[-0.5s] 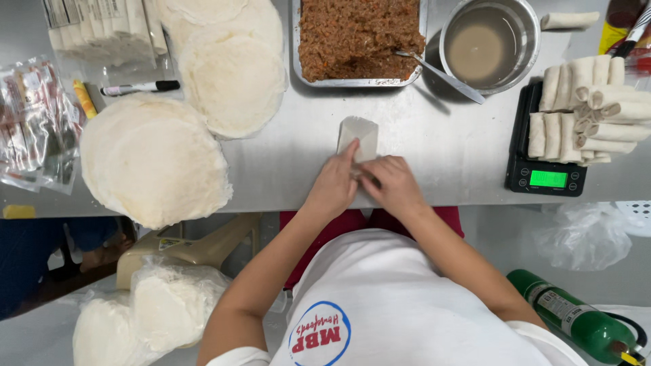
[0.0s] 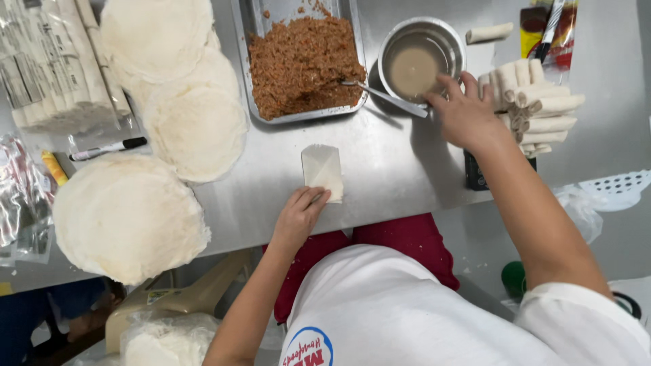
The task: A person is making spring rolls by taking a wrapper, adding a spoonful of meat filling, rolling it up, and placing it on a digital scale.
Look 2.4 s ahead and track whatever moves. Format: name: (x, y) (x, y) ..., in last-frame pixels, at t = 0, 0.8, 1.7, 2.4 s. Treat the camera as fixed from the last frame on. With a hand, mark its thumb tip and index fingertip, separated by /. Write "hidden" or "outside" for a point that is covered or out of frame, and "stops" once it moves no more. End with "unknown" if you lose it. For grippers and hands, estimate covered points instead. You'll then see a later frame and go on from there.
white spring roll wrapper with filling: (322, 174) (339, 203) (337, 197) (337, 174)
left hand: (322, 207)/(329, 199) (350, 238)/(345, 225) (339, 203)/(330, 196) (330, 194)/(333, 174)
right hand: (467, 129)/(428, 104) (344, 218)/(322, 179) (344, 211)/(341, 201) (348, 184)/(342, 173)

